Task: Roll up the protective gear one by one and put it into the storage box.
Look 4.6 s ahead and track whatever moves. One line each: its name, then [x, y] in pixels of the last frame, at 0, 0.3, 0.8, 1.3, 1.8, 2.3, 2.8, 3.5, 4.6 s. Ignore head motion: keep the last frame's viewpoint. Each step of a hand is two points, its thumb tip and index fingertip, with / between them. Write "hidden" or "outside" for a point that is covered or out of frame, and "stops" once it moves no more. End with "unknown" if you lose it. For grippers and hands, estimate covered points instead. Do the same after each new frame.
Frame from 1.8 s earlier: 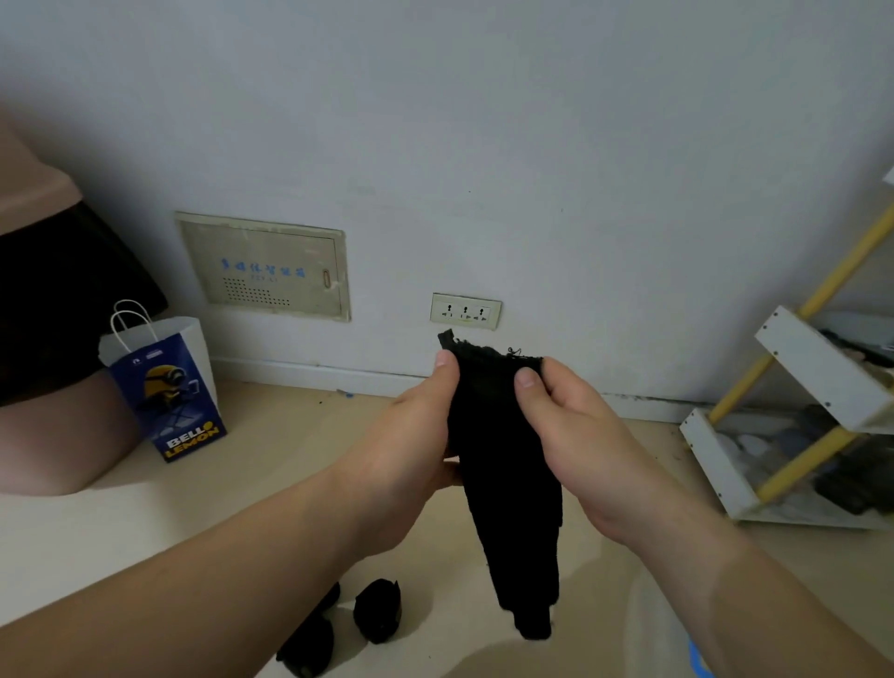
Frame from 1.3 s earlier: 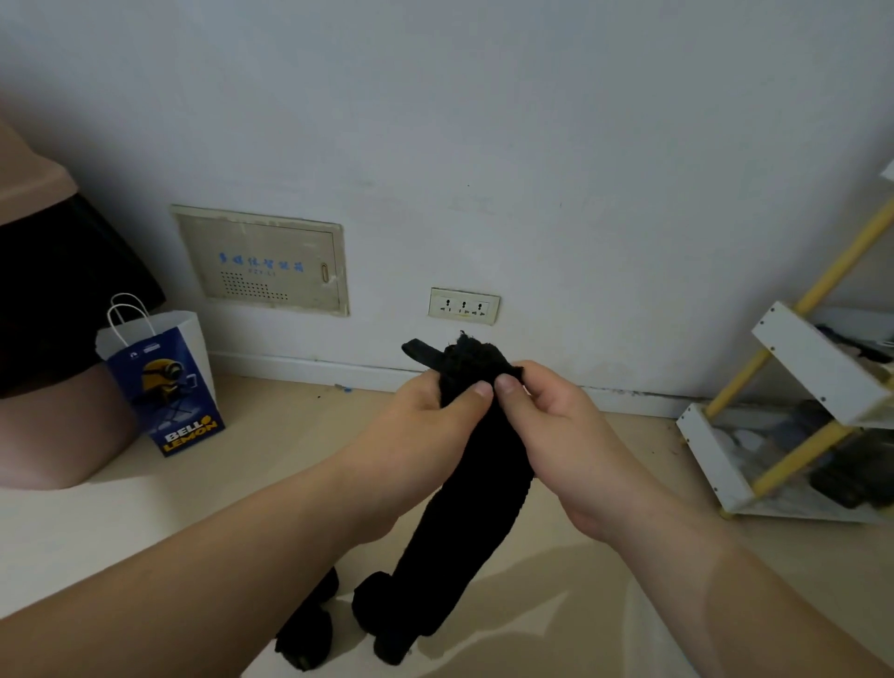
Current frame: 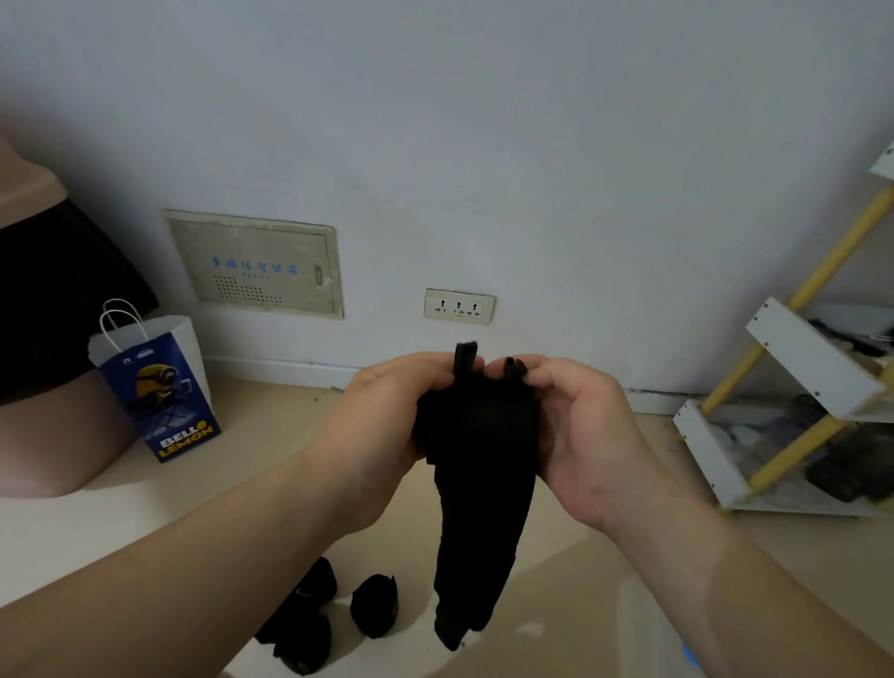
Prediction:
black protective wrap: [482, 468] [473, 485] [466, 485] [469, 505] [439, 487] [463, 490] [453, 479] [464, 485] [449, 462]
left hand: [447, 378]/[484, 372] [467, 371]/[490, 372] [462, 403]/[478, 400] [469, 404]/[486, 391] [455, 396]/[483, 380] [458, 406]/[485, 375] [455, 381]/[476, 375] [459, 369]/[476, 397] [463, 357]/[466, 387]
right hand: [519, 376]/[488, 377] [497, 385]/[485, 377] [487, 403]/[474, 381] [487, 395]/[468, 378] [474, 378]/[452, 398] [473, 403]/[471, 392] [468, 380]/[451, 384] [468, 397]/[466, 376] [468, 420]/[465, 379]

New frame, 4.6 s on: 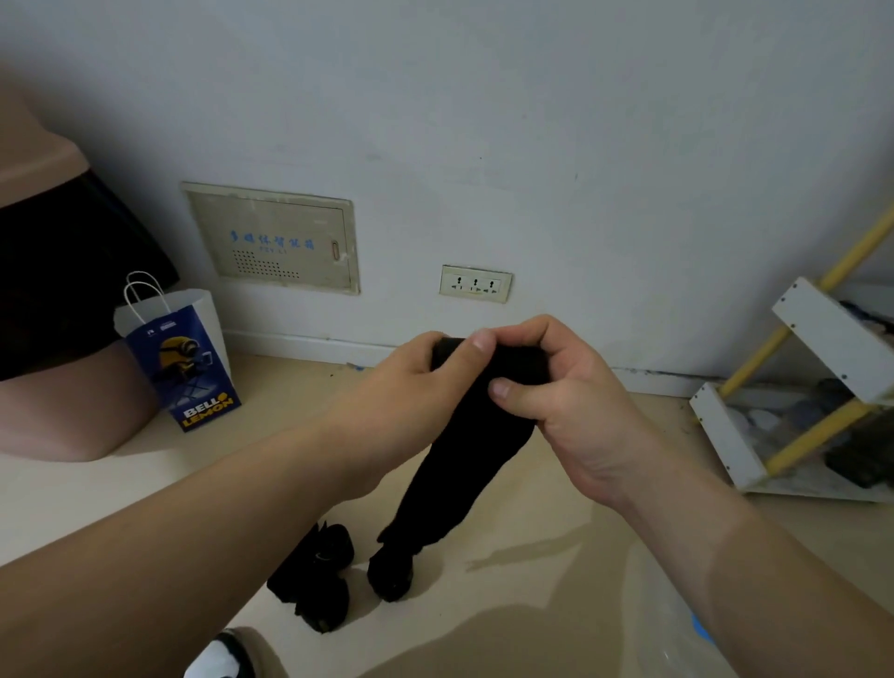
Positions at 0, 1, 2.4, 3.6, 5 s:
black protective wrap: [472, 431] [465, 437] [478, 419] [482, 442] [480, 398]
left hand: [488, 326]/[489, 358] [479, 331]/[480, 339] [480, 381]/[478, 328] [497, 356]/[486, 354] [472, 378]/[475, 318]
right hand: [491, 391]/[490, 349] [508, 307]/[455, 355] [497, 339]/[473, 345] [514, 308]/[466, 332] [497, 320]/[453, 356]

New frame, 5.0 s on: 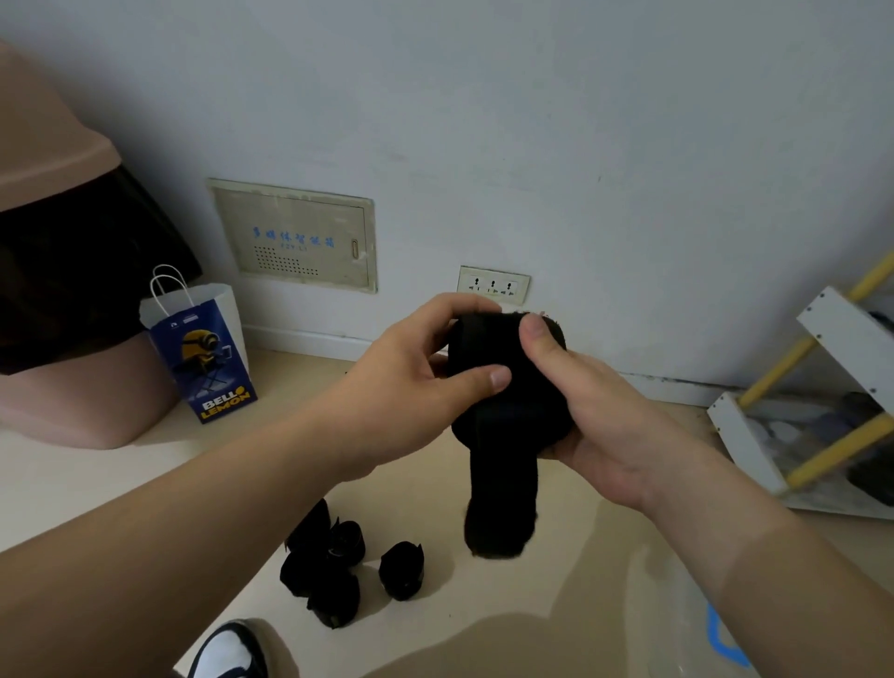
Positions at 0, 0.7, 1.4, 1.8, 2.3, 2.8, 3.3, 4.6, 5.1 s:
black protective wrap: [506, 398] [502, 386] [513, 381] [539, 381] [528, 375] [539, 383] [502, 382] [421, 627] [388, 627]
left hand: [498, 378]/[502, 319] [505, 381]/[505, 320] [503, 383]/[496, 391] [513, 360]/[499, 368] [489, 355]/[485, 349] [495, 370]/[523, 391] [526, 413]/[515, 390] [436, 638]/[428, 577] [392, 642]/[387, 596]
right hand: [526, 321]/[478, 357] [522, 323]/[471, 352] [517, 355]/[490, 362] [532, 379]/[507, 373] [524, 380]/[510, 358] [508, 381]/[531, 358] [512, 388]/[513, 381] [435, 619]/[447, 576] [454, 612]/[444, 615]

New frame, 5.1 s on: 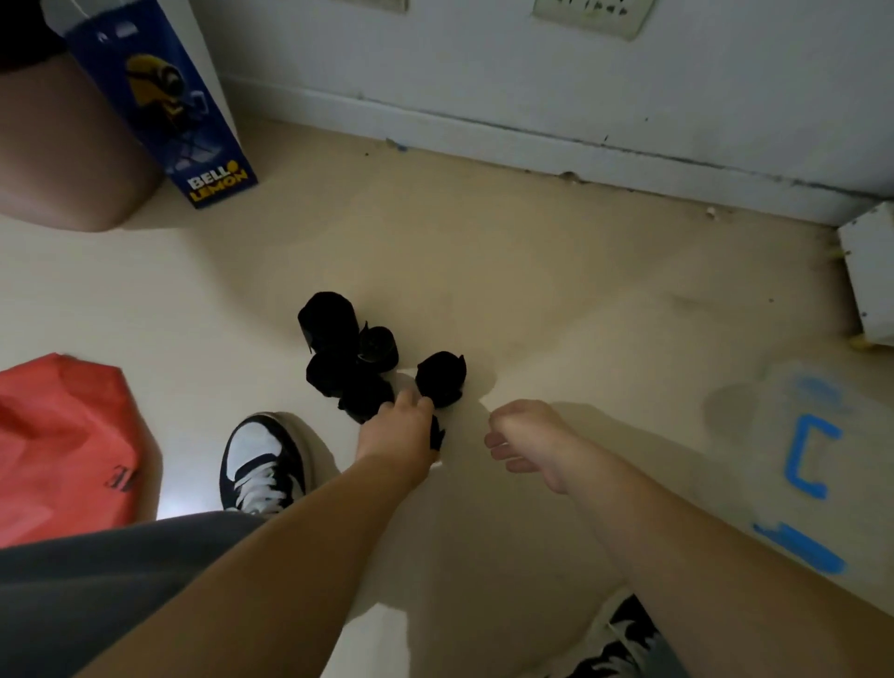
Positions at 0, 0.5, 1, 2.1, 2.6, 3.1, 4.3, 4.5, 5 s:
clear storage box with blue latches: [810, 468] [810, 468] [810, 468] [548, 411] [554, 417] [573, 397] [561, 422] [560, 420] [559, 428]
clear lid with blue handle: [819, 459] [819, 459] [819, 459] [548, 399] [554, 402] [570, 363] [737, 372] [673, 415] [649, 448]
left hand: [431, 448]/[424, 405] [542, 425]/[533, 409] [601, 470]/[599, 469] [518, 454]/[483, 424] [538, 492]/[498, 434] [508, 390]/[499, 407] [514, 441]/[494, 414] [510, 439]/[498, 412] [467, 441]/[474, 435]
right hand: [501, 427]/[489, 429] [676, 457]/[678, 443] [706, 475]/[760, 472] [584, 453]/[596, 462] [588, 459]/[600, 458] [640, 403]/[638, 403] [715, 432]/[740, 414] [652, 449]/[662, 450] [564, 403]/[566, 385]

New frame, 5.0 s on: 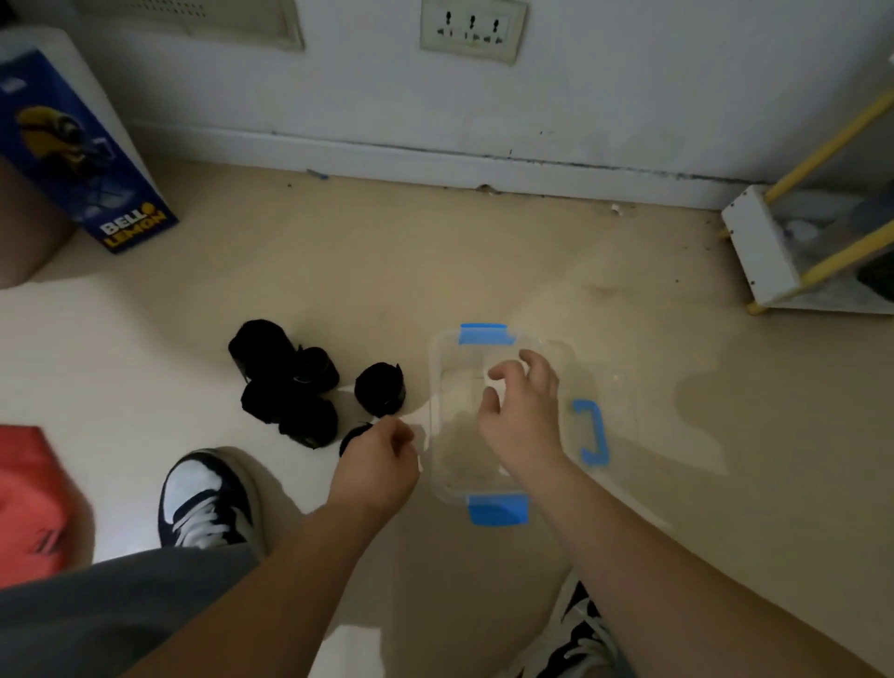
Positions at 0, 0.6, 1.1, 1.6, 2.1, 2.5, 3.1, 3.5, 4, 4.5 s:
black protective wrap: [356, 442] [374, 448] [355, 413] [477, 373] [478, 376] [467, 375] stops
rolled black wrap: [380, 389] [372, 388] [379, 336] [504, 373] stops
rolled black wrap: [309, 419] [309, 419] [309, 419] [309, 419] [309, 419] [309, 419] [309, 419] [309, 419] [316, 420] [428, 363]
rolled black wrap: [264, 400] [264, 400] [264, 400] [264, 400] [264, 400] [264, 400] [264, 400] [269, 407] [274, 415] [360, 375]
left hand: [404, 443]/[411, 437] [377, 458]/[376, 424] [356, 390]/[341, 385] [490, 383]/[473, 370] [471, 376]/[470, 358] [452, 388]/[456, 356] [429, 370]/[425, 343] [278, 385]/[266, 359] [277, 432]/[271, 398] [361, 349]/[353, 363]
right hand: [491, 393]/[492, 377] [379, 414]/[352, 367] [362, 356]/[371, 314] [507, 391]/[490, 341] [514, 401]/[503, 370] [477, 394]/[484, 374] [465, 369]/[478, 361] [321, 389]/[323, 369] [303, 436]/[311, 396] [427, 377]/[423, 325]

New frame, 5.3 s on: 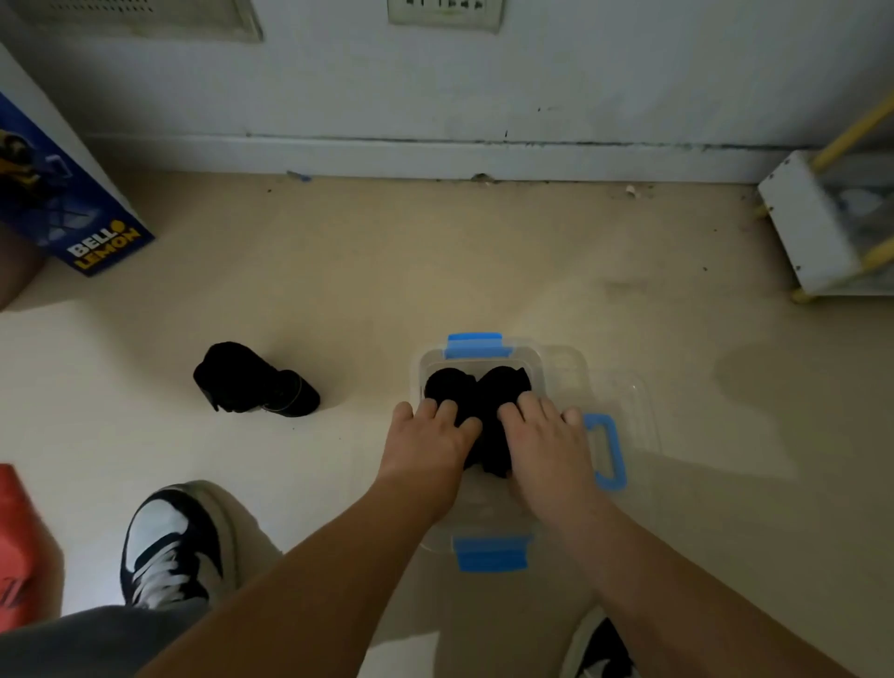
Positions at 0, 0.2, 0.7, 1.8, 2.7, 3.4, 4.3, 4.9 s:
large rolled black wrap: [232, 376] [232, 376] [232, 376] [286, 396] [455, 500] [465, 491] [462, 498] [471, 502]
small rolled black wrap: [293, 394] [293, 394] hidden [322, 410] [532, 500] [522, 490] [509, 505] [524, 507]
left hand: [450, 460]/[470, 415] [456, 452]/[462, 419] [312, 403]/[314, 378] [298, 420]/[293, 371] [480, 485]/[473, 438] [494, 496]/[483, 440] [445, 544]/[454, 515] [472, 452]/[466, 438]
right hand: [521, 460]/[506, 430] [522, 480]/[508, 443] [387, 396]/[365, 392] [305, 437]/[302, 388] [526, 535]/[516, 469] [511, 496]/[516, 462] [527, 487]/[522, 490] [586, 434]/[594, 454]

